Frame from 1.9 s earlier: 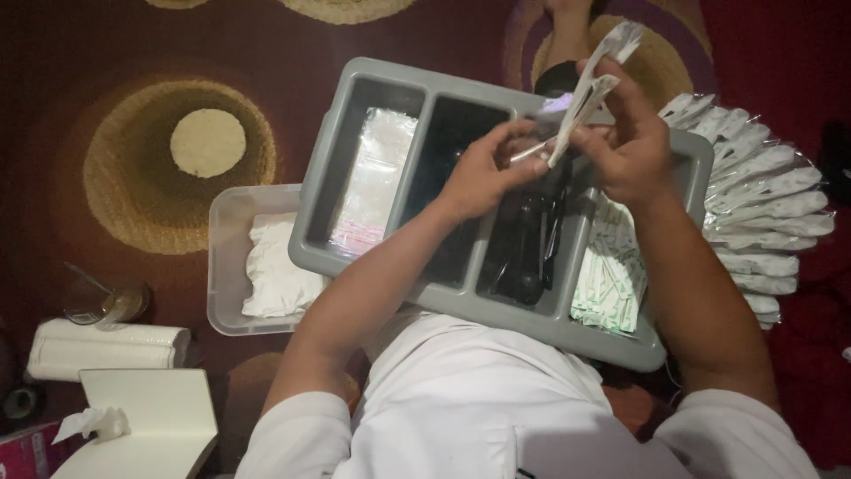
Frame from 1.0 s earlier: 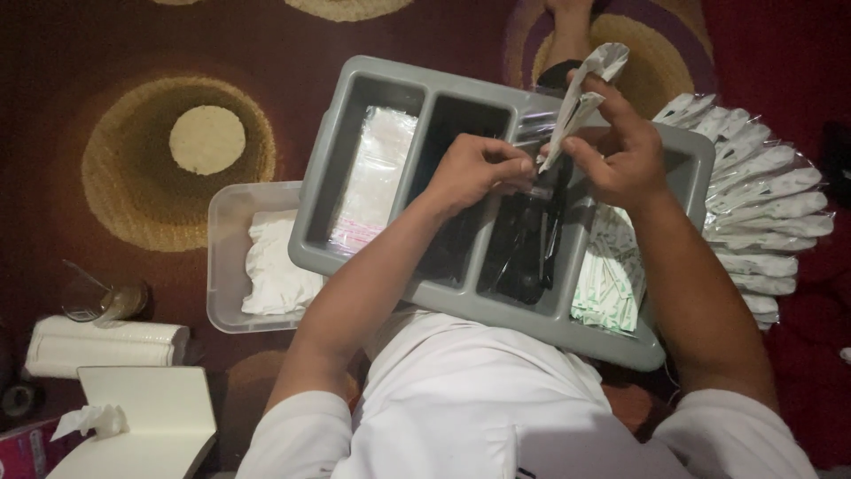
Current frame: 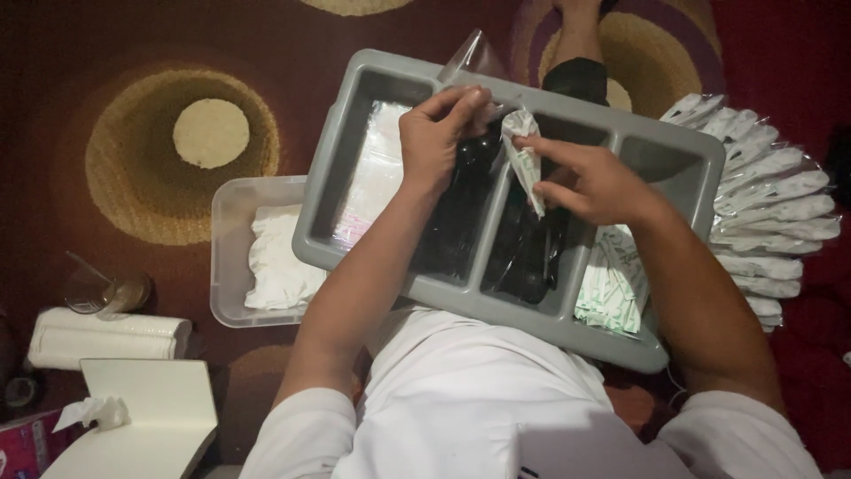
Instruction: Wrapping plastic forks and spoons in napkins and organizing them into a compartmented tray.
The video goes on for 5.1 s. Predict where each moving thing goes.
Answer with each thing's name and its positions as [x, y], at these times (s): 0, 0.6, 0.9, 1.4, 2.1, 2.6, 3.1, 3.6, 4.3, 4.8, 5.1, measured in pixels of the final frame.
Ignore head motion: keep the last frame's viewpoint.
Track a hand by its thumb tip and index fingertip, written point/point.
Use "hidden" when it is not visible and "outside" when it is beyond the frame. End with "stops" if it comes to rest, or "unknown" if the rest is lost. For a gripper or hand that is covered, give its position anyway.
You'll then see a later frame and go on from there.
napkin-wrapped cutlery bundle: [525, 157] [526, 151] [527, 150] [529, 147] [530, 145] [529, 150] [520, 148] [515, 140] [490, 111] stops
clear plastic sleeve: [472, 80] [495, 94] [494, 95] [497, 104] [492, 107] [494, 113] [497, 115] [492, 98] [447, 83] [448, 83] [456, 85]
left hand: [482, 94]/[480, 90] [506, 114]/[499, 101] [512, 121]/[507, 107] [508, 125]/[508, 111] [508, 138]/[507, 123] [521, 156]/[517, 133] [532, 150]/[520, 127] [533, 156]/[519, 144] [517, 114]/[494, 121] [515, 116]/[494, 121] [522, 126]/[502, 129]
right hand: [539, 189]/[515, 142] [538, 179]/[519, 133] [539, 179]/[525, 134] [543, 176]/[540, 143] [546, 173]/[532, 151] [548, 177]/[549, 153] [541, 176]/[551, 149] [537, 166]/[560, 137] [536, 160]/[534, 146] stops

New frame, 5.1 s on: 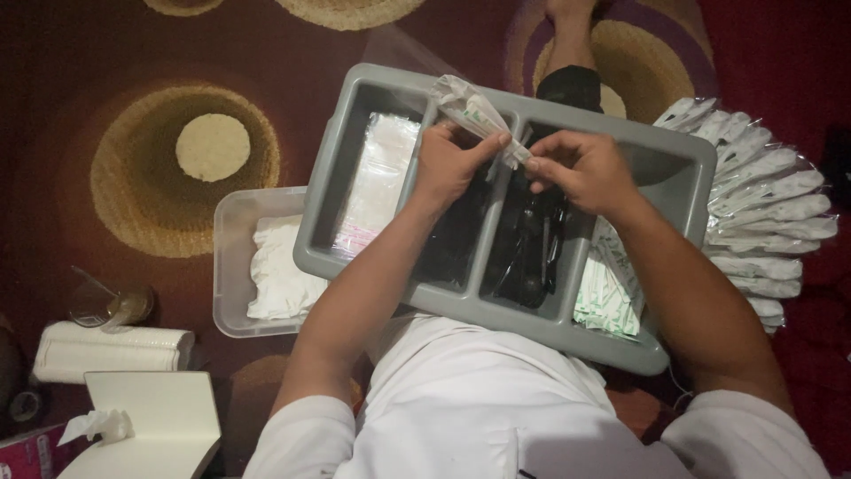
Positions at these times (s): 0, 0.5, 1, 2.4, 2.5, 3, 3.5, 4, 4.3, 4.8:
napkin-wrapped cutlery bundle: [480, 117] [475, 110] [471, 104] [475, 103] [476, 103] [512, 139] [538, 196] [542, 175] [538, 168] [540, 168]
clear plastic sleeve: [449, 96] [459, 92] [464, 96] [479, 113] [480, 112] [514, 163] [528, 212] [531, 198] [528, 190] [529, 191]
left hand: [514, 134]/[495, 137] [526, 146]/[508, 148] [525, 151]/[511, 145] [512, 120]/[495, 146] [515, 123]/[496, 146] [529, 186]/[516, 181] [529, 239]/[517, 231] [524, 221]/[502, 222] [526, 212]/[508, 215] [527, 218]/[517, 215]
right hand: [530, 167]/[529, 159] [527, 167]/[525, 156] [529, 169]/[526, 151] [519, 167]/[516, 161] [519, 169]/[517, 163] [569, 146]/[558, 108] [546, 138]/[547, 150] [603, 97]/[588, 110] [584, 119]/[580, 133] [583, 122]/[577, 137]

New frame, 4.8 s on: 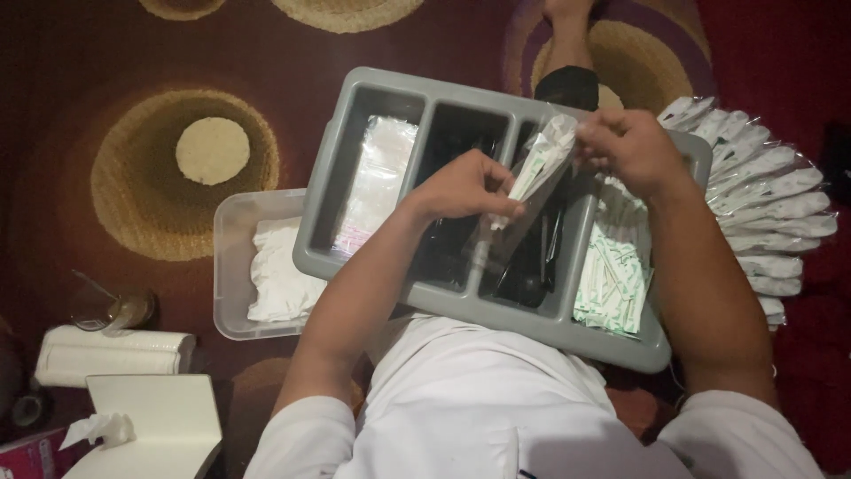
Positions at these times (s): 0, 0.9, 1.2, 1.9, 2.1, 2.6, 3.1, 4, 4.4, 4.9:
napkin-wrapped cutlery bundle: [539, 168] [541, 199] [537, 204] [539, 198] [542, 176] [536, 160] [537, 155] [545, 182] [540, 170] [538, 158]
clear plastic sleeve: [528, 190] [526, 208] [524, 216] [525, 210] [527, 194] [522, 182] [525, 175] [530, 197] [526, 187] [524, 179]
left hand: [527, 217]/[516, 214] [525, 239]/[509, 237] [523, 240]/[510, 237] [516, 236]/[511, 235] [520, 217]/[497, 220] [522, 203]/[501, 210] [522, 200]/[493, 207] [522, 224]/[516, 218] [519, 212]/[516, 205] [526, 208]/[523, 201]
right hand: [581, 121]/[576, 136] [588, 111]/[581, 125] [548, 159]/[546, 159] [599, 109]/[605, 93] [601, 106]/[595, 99] [574, 134]/[573, 113] [606, 101]/[611, 87] [558, 128]/[550, 137] [604, 99]/[584, 110] [605, 98]/[598, 102]

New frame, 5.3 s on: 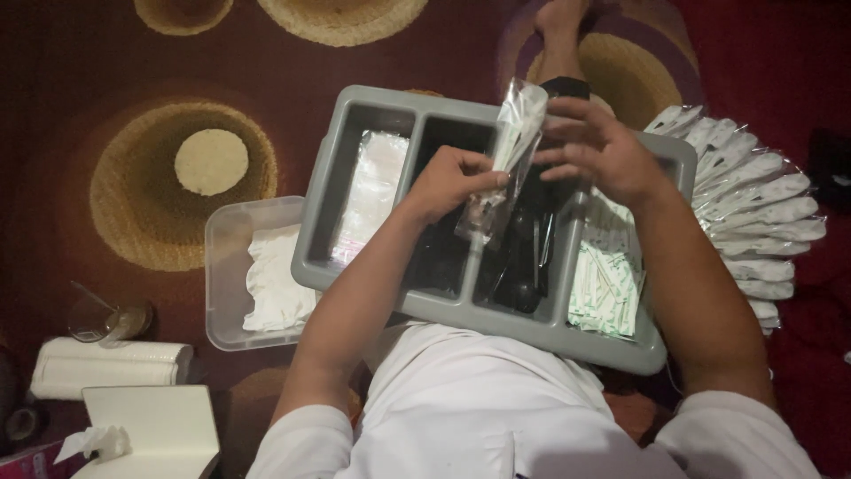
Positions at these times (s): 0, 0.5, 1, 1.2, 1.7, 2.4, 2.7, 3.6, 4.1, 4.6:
napkin-wrapped cutlery bundle: [513, 140] [516, 136] [537, 113] [554, 99] [549, 107] [550, 106] [544, 107] [592, 78] [603, 15] [674, 90]
clear plastic sleeve: [505, 161] [507, 161] [530, 133] [544, 119] [539, 124] [543, 119] [539, 125] [578, 96] [597, 24] [663, 96]
left hand: [511, 182]/[503, 186] [514, 183]/[505, 183] [512, 186]/[509, 185] [509, 182]/[509, 184] [494, 148]/[498, 156] [504, 158]/[503, 154] [506, 178]/[506, 170] [502, 160]/[500, 163] [442, 181]/[438, 162] [399, 202]/[381, 184]
right hand: [561, 151]/[551, 104] [533, 181]/[508, 143] [549, 149]/[532, 119] [564, 132]/[551, 102] [559, 137]/[546, 106] [557, 135]/[545, 108] [551, 138]/[538, 110] [595, 109]/[588, 81] [665, 35]/[658, 4] [663, 99]/[675, 78]

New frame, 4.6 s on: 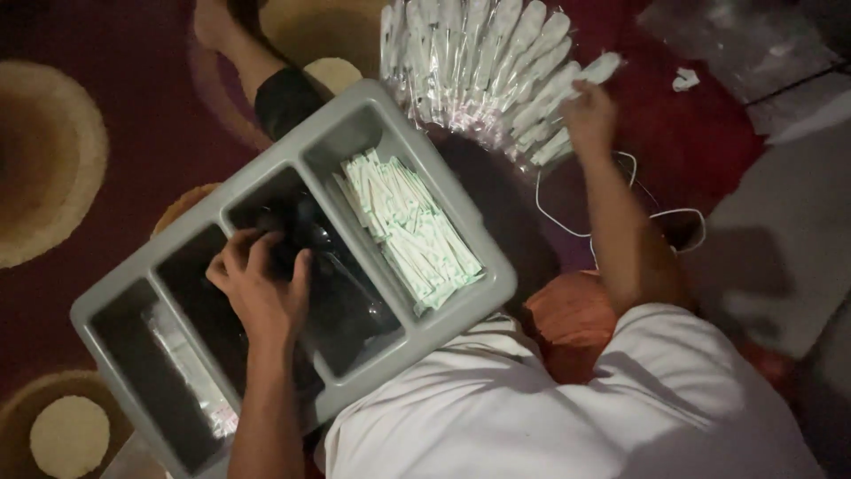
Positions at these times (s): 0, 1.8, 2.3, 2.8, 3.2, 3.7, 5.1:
left hand: [304, 251]/[282, 236] [430, 227]/[424, 212] [432, 225]/[426, 212] [429, 222]/[423, 216] [430, 228]/[425, 215] [413, 214]/[405, 198] [408, 211]/[402, 196]

